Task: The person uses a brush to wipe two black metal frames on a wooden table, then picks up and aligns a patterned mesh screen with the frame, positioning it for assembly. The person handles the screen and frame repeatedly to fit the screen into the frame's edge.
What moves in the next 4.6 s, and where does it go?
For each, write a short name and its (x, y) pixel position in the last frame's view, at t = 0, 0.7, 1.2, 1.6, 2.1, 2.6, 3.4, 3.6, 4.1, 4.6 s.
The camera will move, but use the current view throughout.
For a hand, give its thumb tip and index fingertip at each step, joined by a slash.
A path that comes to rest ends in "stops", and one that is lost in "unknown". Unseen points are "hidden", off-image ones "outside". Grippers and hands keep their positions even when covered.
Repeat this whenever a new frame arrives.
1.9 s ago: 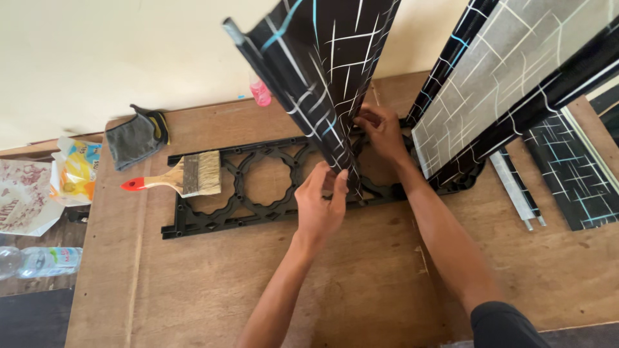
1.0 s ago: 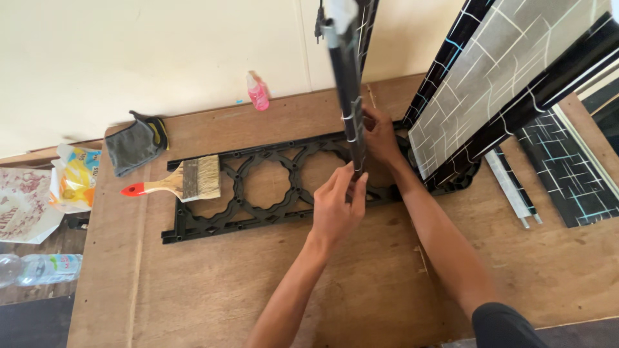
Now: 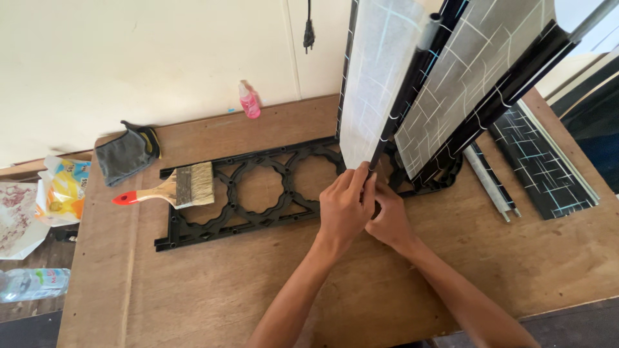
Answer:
black patterned fabric panel with rods: (379, 87) (372, 89) (371, 84) (364, 90) (369, 87) (374, 82) (381, 87) (382, 89) (378, 85) (380, 82)
black patterned fabric panel with rods: (469, 89) (469, 89) (469, 89) (469, 89) (469, 89) (469, 89) (477, 80) (471, 77) (460, 72) (462, 75)
black lattice side frame: (302, 188) (302, 187) (300, 188) (302, 186) (300, 185) (295, 185) (316, 190) (318, 194) (320, 199) (321, 193)
paintbrush with red-tipped handle: (176, 188) (176, 188) (176, 188) (176, 188) (176, 188) (176, 188) (176, 188) (190, 202) (201, 233) (204, 227)
left hand: (371, 175)/(366, 163) (369, 176)/(361, 168) (370, 178)/(362, 180) (369, 181)/(359, 187) (370, 181)/(360, 186) (362, 171)/(352, 167) (332, 142)/(334, 131) (329, 145)/(330, 133) (331, 141)/(327, 129) (334, 135)/(332, 128)
right hand: (361, 207)/(359, 190) (361, 208)/(359, 196) (360, 213)/(358, 197) (358, 212)/(357, 194) (357, 210)/(355, 195) (354, 208)/(361, 198) (363, 199)/(373, 194) (367, 194)/(377, 191) (375, 185)/(383, 179) (376, 185)/(385, 182)

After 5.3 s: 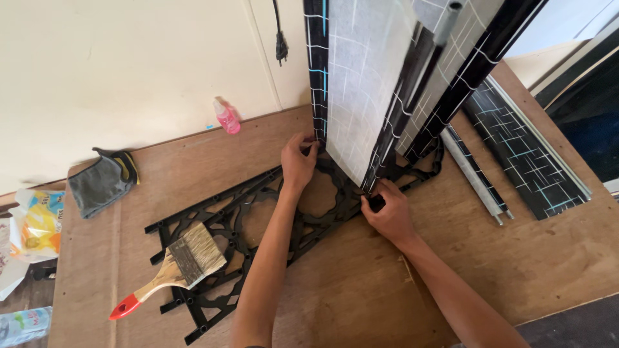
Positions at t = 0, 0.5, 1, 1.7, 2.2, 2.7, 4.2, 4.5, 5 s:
black patterned fabric panel with rods: (363, 92) (358, 93) (354, 100) (360, 105) (360, 109) (361, 114) (342, 103) stops
black patterned fabric panel with rods: (474, 172) (474, 172) (474, 172) (474, 172) (474, 172) (474, 172) (459, 133) (468, 148) (481, 207)
black lattice side frame: (304, 219) (303, 219) (293, 220) (294, 222) (288, 213) (288, 209) (285, 217) stops
left hand: (317, 143)/(314, 136) (319, 146)/(313, 133) (340, 197)/(324, 180) (344, 226)/(343, 206) (323, 223)/(313, 202) (316, 227)/(309, 209) (451, 203)/(450, 190) (449, 203)/(448, 191) (453, 203)/(442, 185)
right hand: (364, 196)/(371, 192) (364, 197)/(370, 189) (360, 197)/(369, 185) (360, 199)/(365, 192) (356, 199)/(364, 191) (358, 197)/(366, 189) (459, 177)/(472, 171) (466, 170)/(475, 167) (485, 231)/(489, 214)

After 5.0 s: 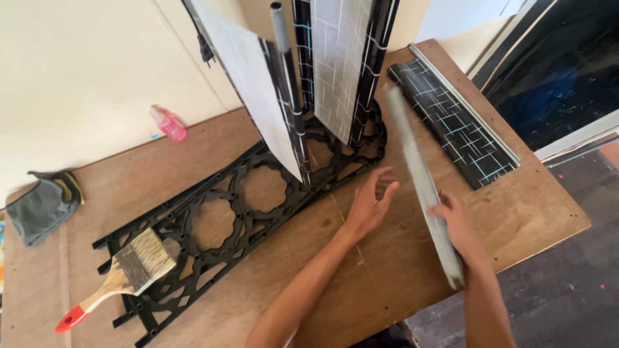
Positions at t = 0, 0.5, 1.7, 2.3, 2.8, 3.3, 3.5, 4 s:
black patterned fabric panel with rods: (424, 186) (404, 267) (233, 177) (231, 181) (224, 184) (221, 189) (219, 189) (215, 183)
left hand: (397, 184)/(389, 168) (366, 221)/(366, 222) (227, 175)/(225, 177) (207, 171)/(215, 167) (189, 172)/(204, 169) (174, 175)/(185, 173) (174, 180)/(181, 177) (170, 188)/(169, 178)
right hand: (433, 208)/(438, 192) (441, 303)/(428, 274) (256, 181)/(257, 182) (258, 175)/(258, 176) (260, 173)/(261, 176) stops

